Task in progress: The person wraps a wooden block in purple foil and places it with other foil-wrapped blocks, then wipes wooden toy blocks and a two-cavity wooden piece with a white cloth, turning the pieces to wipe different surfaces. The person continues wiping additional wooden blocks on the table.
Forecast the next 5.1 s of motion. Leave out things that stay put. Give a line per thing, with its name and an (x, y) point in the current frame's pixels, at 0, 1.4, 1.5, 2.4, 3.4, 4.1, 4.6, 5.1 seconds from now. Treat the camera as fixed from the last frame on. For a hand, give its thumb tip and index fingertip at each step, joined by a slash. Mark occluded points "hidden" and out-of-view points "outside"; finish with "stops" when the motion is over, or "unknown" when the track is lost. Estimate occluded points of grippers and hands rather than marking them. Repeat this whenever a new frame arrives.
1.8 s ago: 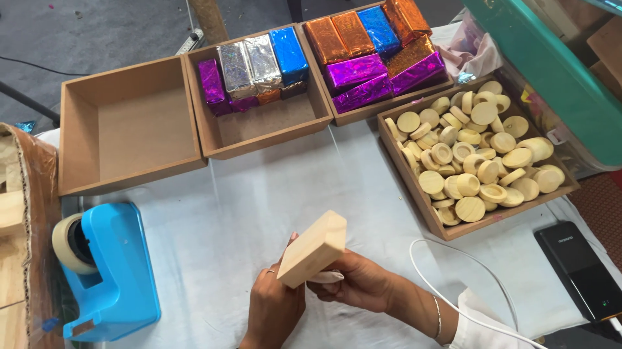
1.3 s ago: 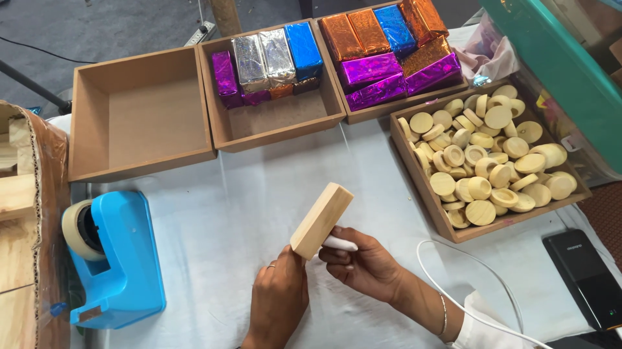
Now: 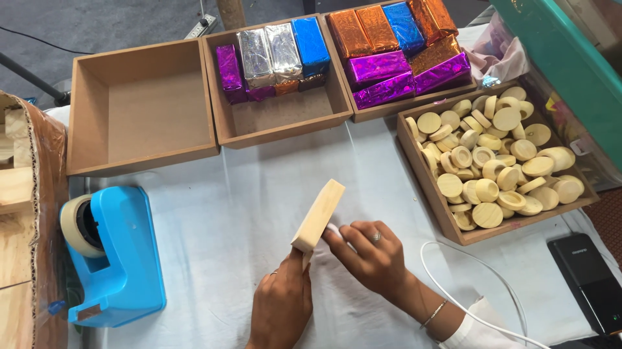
small white cloth: (332, 230) (327, 256) (323, 257) (326, 257) (330, 257) (329, 256) (333, 241) (331, 225)
left hand: (305, 270)/(295, 241) (307, 269)/(298, 246) (307, 268)/(298, 246) (310, 269)/(302, 250) (311, 269)/(304, 251) (311, 266)/(305, 253) stops
right hand: (335, 240)/(327, 230) (324, 245)/(313, 246) (322, 250)/(316, 244) (326, 248)/(317, 242) (328, 245)/(317, 238) (328, 243)/(315, 236) (326, 242)/(323, 233) (329, 241)/(326, 230)

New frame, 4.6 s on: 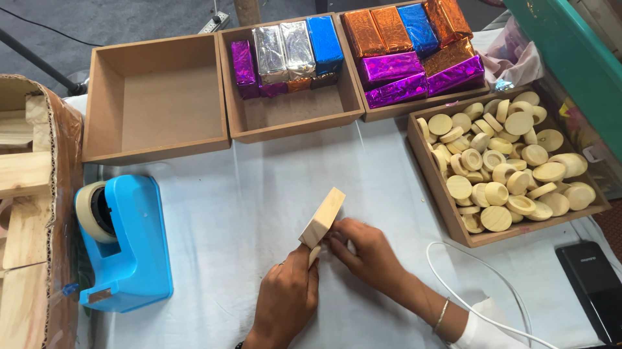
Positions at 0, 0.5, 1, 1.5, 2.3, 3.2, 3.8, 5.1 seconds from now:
small white cloth: (338, 241) (336, 225) (339, 250) (334, 248) (344, 206) (345, 204) (349, 202) (345, 206)
left hand: (314, 264)/(310, 255) (315, 264)/(310, 255) (316, 265)/(310, 254) (317, 263)/(311, 250) (321, 271)/(319, 271) (313, 262)/(288, 211) (319, 271)/(311, 221) (302, 246)/(293, 227)
right hand: (331, 242)/(328, 232) (334, 241)/(331, 230) (334, 238)/(325, 239) (333, 244)/(328, 238) (349, 223)/(342, 208) (349, 221)/(342, 206) (354, 219)/(348, 201) (357, 213)/(357, 198)

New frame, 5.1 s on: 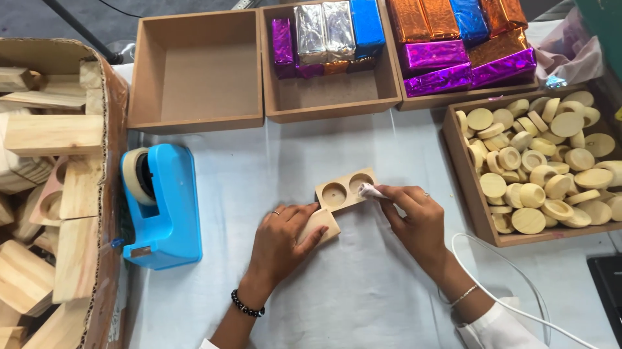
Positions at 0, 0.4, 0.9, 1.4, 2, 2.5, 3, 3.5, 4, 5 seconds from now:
two-cavity wooden box with swivel lid: (341, 196) (346, 197) (349, 196) (349, 197) (342, 198) (350, 196) (349, 197) (349, 195) (349, 193) (357, 182)
small white cloth: (370, 191) (370, 197) (367, 190) (367, 206) (346, 189) (375, 184) (354, 196) (358, 208) (331, 188) (372, 170)
left hand: (324, 227)/(315, 208) (334, 238)/(320, 212) (335, 238)/(325, 209) (335, 239)/(324, 210) (333, 237)/(325, 210) (335, 236)/(324, 209) (334, 236)/(324, 209) (335, 233)/(322, 208) (335, 234)/(322, 209) (337, 208)/(330, 196)
right hand: (382, 199)/(384, 183) (366, 217)/(364, 197) (374, 209)/(369, 189) (369, 220)/(362, 211) (373, 203)/(346, 187) (394, 203)/(382, 180) (379, 220)/(360, 197) (386, 230)/(365, 206) (344, 215)/(326, 197) (378, 193)/(366, 186)

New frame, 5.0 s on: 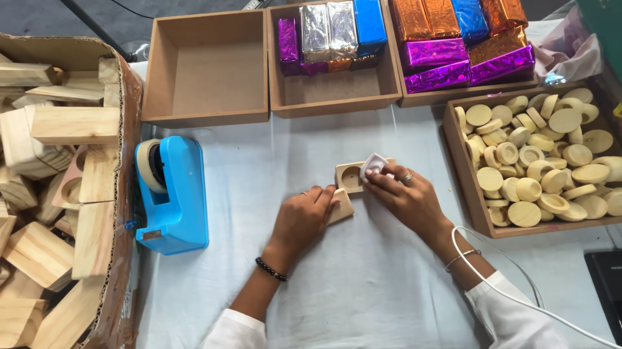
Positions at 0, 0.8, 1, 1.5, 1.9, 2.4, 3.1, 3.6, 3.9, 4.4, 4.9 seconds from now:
small white cloth: (372, 168) (374, 175) (381, 172) (375, 174) (374, 172) (376, 175) (375, 175) (374, 180) (374, 178) (348, 188) (350, 187)
left hand: (338, 204)/(331, 192) (348, 230)/(334, 197) stops
right hand: (378, 190)/(366, 183) (380, 195)/(374, 184) (383, 189)/(375, 178) (377, 197)/(371, 176) (376, 187)/(371, 174) (378, 183)/(374, 175) (375, 185)/(374, 177) (382, 184)/(373, 172) (382, 183)/(376, 173) (356, 194)/(353, 183) (365, 198)/(353, 185)

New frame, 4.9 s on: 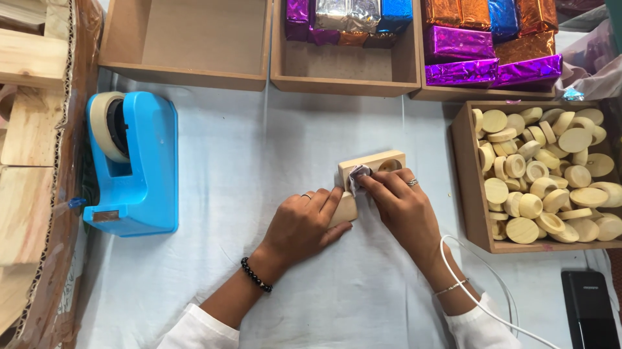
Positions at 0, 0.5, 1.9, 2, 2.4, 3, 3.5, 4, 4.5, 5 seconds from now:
two-cavity wooden box with swivel lid: (367, 171) (365, 172) (406, 276) (409, 293) (442, 329) (413, 296) outside (371, 309) (386, 298) (344, 315)
small white cloth: (359, 178) (358, 180) hidden hidden hidden hidden (427, 179) (366, 205) (398, 219) (347, 241)
left hand: (350, 228)/(335, 191) (350, 228)/(336, 192) (358, 232)/(346, 191) (354, 237)/(343, 195) (356, 251)/(344, 212) (345, 245)/(330, 206) (327, 259)/(313, 220) (335, 235)/(315, 202) (339, 222)/(322, 188) (336, 229)/(309, 189)
right hand: (374, 194)/(363, 177) (363, 182)/(371, 173) (362, 179)/(357, 177) (358, 178)/(356, 177) (357, 194)/(359, 193) (345, 191)/(348, 191) (417, 195)/(419, 182) (370, 221)/(366, 205) (409, 221)/(406, 210) (361, 242)/(353, 233)

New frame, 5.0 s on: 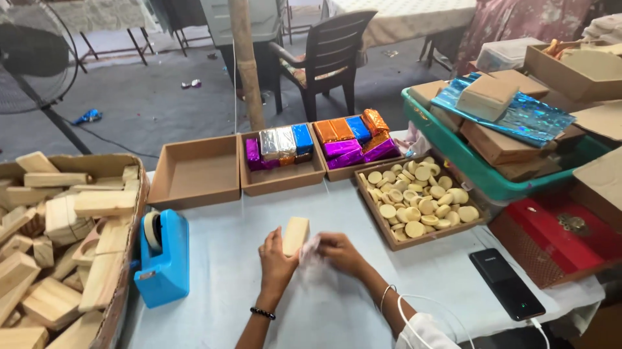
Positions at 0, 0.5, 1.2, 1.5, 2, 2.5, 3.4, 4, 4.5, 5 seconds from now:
two-cavity wooden box with swivel lid: (295, 237) (316, 236) (304, 229) (304, 229) (304, 229) (304, 229) (308, 228) (305, 226) stops
small white cloth: (312, 252) (341, 220) (317, 237) (315, 246) (329, 231) (308, 219) (316, 228) (317, 220) stops
left hand: (305, 247)/(283, 228) (321, 257)/(308, 229) (306, 235)/(306, 233) (311, 236)/(313, 235) (317, 243)/(314, 234) (287, 231)/(291, 215) (312, 253)/(296, 213) (305, 250)/(290, 224) (306, 250)/(292, 230) (306, 249)/(293, 232)
right hand: (320, 250)/(314, 246) (343, 218)/(338, 206) (339, 224)/(316, 215) (325, 238)/(318, 235) (339, 218)/(334, 218) (329, 235)/(321, 230) (335, 236)/(325, 231) (314, 243)/(315, 218) (312, 245)/(312, 222) (311, 244)/(309, 224)

